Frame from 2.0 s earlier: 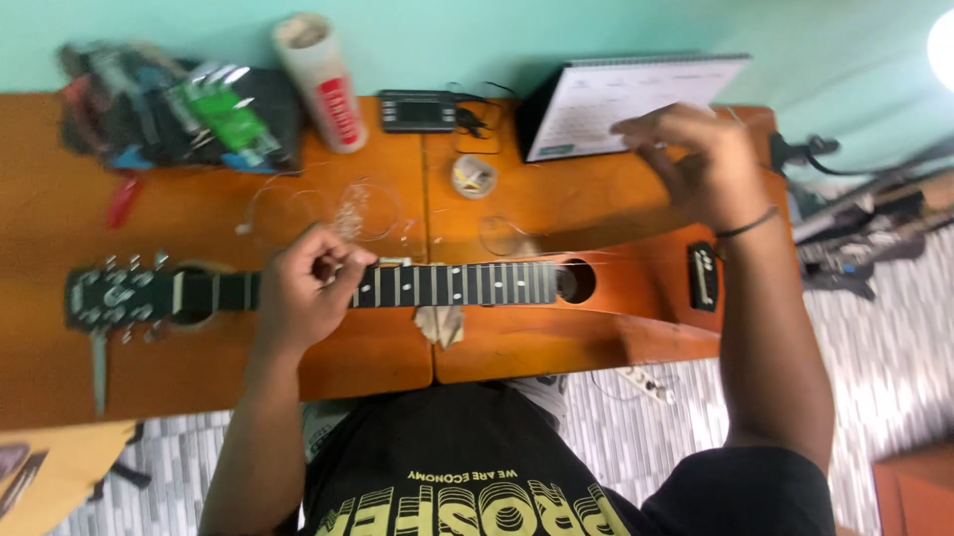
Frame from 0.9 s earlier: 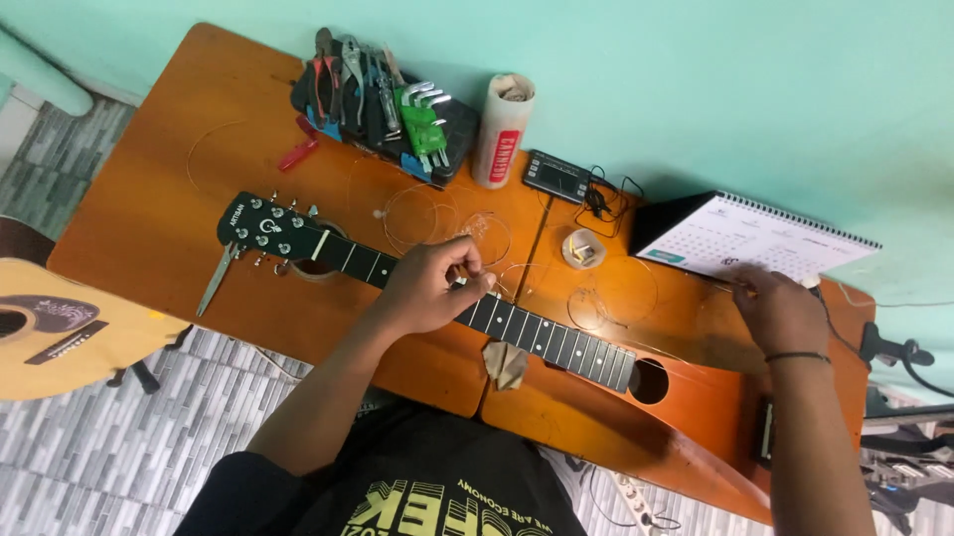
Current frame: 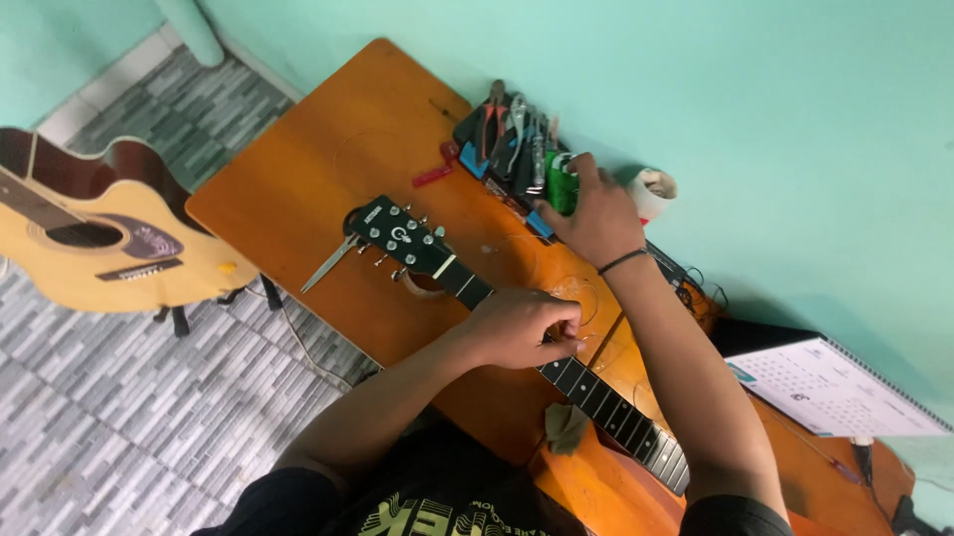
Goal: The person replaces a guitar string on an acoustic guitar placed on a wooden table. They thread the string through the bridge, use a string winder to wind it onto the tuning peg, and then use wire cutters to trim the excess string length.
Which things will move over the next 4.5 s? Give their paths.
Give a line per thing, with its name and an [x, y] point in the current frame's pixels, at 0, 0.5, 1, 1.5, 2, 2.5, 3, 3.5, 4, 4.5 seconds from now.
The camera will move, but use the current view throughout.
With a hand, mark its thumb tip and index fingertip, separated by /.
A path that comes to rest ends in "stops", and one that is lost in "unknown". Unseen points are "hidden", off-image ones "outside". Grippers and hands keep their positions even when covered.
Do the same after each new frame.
right hand: [537, 210]/[571, 173] [579, 203]/[589, 180] [560, 206]/[586, 181] [539, 169]/[541, 150] [563, 146]/[561, 139] [564, 133]/[562, 132] [572, 136]/[573, 139] [565, 139]/[564, 133] [551, 118]/[559, 135] [554, 121]/[560, 140]

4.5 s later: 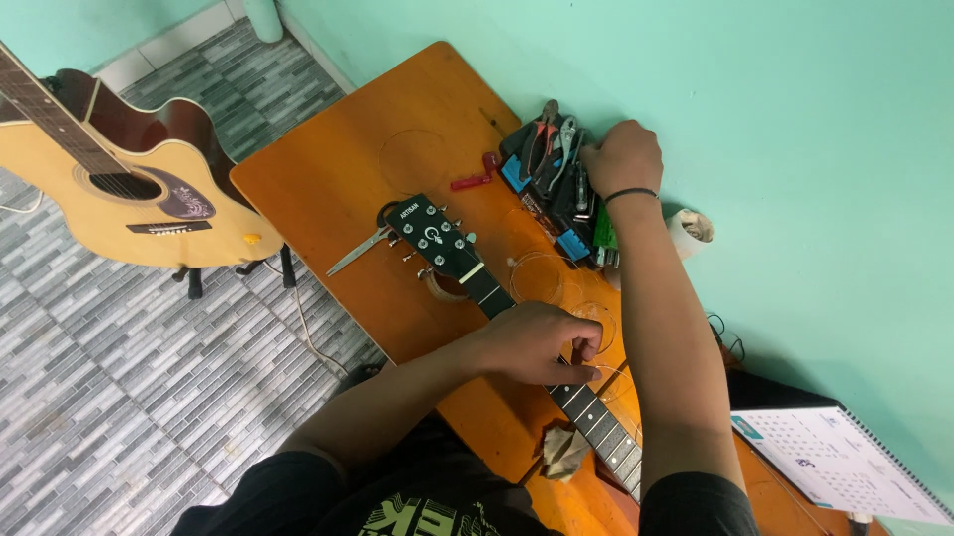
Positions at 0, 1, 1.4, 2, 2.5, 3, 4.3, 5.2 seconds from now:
clear-handled tester screwdriver: [581, 185] [581, 185] [581, 185] [597, 153] [638, 166] [768, 387] outside outside
thin dark metal tool: [587, 155] [673, 206] [615, 166] hidden hidden hidden hidden hidden
loose guitar string: [602, 366] [609, 369] [602, 368] [597, 367] hidden hidden outside outside
left hand: [592, 376]/[581, 361] [599, 378]/[585, 358] [595, 374]/[576, 363] [591, 376]/[576, 362] [595, 367]/[573, 364] [611, 366]/[596, 363] outside outside
right hand: [601, 148]/[604, 168] [722, 168]/[728, 172] [614, 169]/[606, 154] [598, 162]/[605, 153] [665, 185]/[662, 174] [767, 410]/[765, 383] outside outside

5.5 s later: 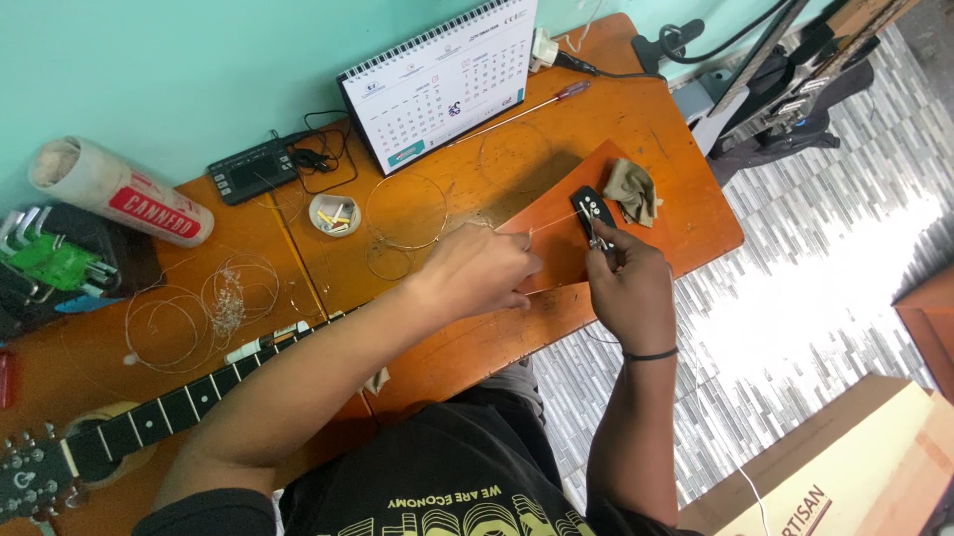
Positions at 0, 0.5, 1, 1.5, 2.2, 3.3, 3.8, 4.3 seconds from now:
loose guitar string: [537, 292] [515, 288] [515, 278] [518, 267] [517, 264] hidden hidden [518, 282]
left hand: [525, 305]/[515, 276] [496, 296]/[472, 281] [496, 307]/[483, 272] [502, 311]/[507, 225] [500, 309]/[503, 223] [546, 301]/[506, 305] [524, 344]/[473, 352] [516, 288]/[514, 268]

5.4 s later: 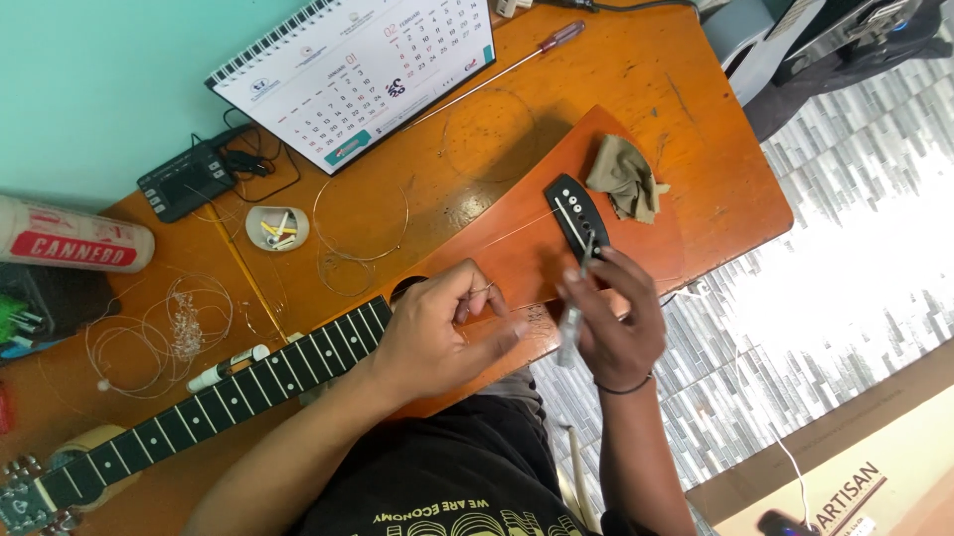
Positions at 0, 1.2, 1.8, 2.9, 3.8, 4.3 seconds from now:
clear-handled tester screwdriver: [574, 310] [553, 287] [554, 287] [534, 284] [542, 301] [545, 305]
left hand: [523, 329]/[475, 319] [564, 327]/[487, 317] [566, 323]/[491, 324] [530, 334]/[473, 341] [540, 356]/[475, 353] [548, 354]/[483, 352]
right hand: [564, 281]/[567, 277] [557, 254]/[542, 252] [556, 264]/[549, 241] [551, 257]/[543, 233] [566, 263]/[552, 239] [564, 266]/[546, 241]

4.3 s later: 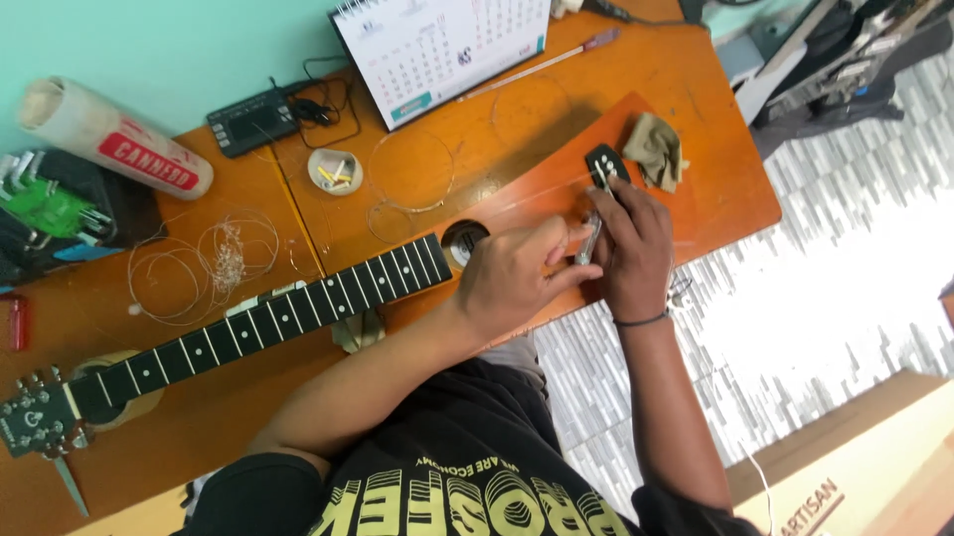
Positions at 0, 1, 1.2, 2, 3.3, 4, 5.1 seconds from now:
clear-handled tester screwdriver: [590, 238] [570, 236] [564, 226] [549, 206] [533, 205] [527, 216] [412, 287]
thin curled guitar string: [540, 197] [540, 197] [540, 197] [565, 188] [615, 162] [580, 179] [491, 202]
left hand: [597, 271]/[539, 268] [579, 268]/[535, 269] [557, 253]/[521, 273] [523, 233]/[507, 245] [512, 227]/[489, 230] [509, 240]/[489, 239] [410, 269]/[371, 284]
right hand: [603, 213]/[591, 189] [582, 217]/[576, 193] [603, 220]/[589, 191] [610, 178]/[602, 164] [634, 173]/[644, 133] [592, 175]/[579, 162] [535, 234]/[539, 210]

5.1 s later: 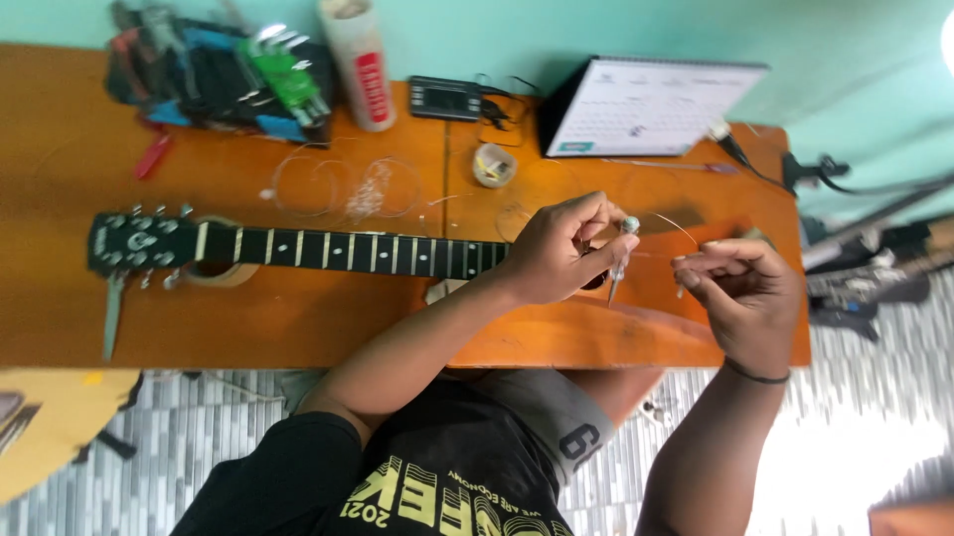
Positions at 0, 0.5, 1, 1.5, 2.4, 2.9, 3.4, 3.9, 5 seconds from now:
clear-handled tester screwdriver: [622, 256] [535, 337] [451, 383] [428, 346] [447, 228] [459, 196] [438, 186] [434, 117] [375, 150]
loose guitar string: hidden [452, 216] [437, 281] [423, 246] [397, 184] [418, 140] [392, 141] [325, 209] [475, 209]
thin curled guitar string: [678, 228] [528, 147] [517, 162] [505, 186] [506, 190] [519, 170] [483, 190] [431, 217] hidden
left hand: [629, 242]/[583, 242] [539, 308]/[489, 301] [453, 351]/[410, 349] [444, 321]/[388, 337] [448, 203]/[408, 219] [460, 185]/[413, 198] [433, 181]/[385, 208] [281, 195]/[303, 229] [451, 197]/[470, 194]
right hand: [686, 270]/[706, 251] [534, 146]/[532, 134] [524, 138]/[529, 137] [520, 174]/[525, 171] [520, 178]/[524, 183] [532, 178]/[534, 185] [467, 233]/[480, 184] [460, 145]/[447, 113] [484, 224]/[492, 197]

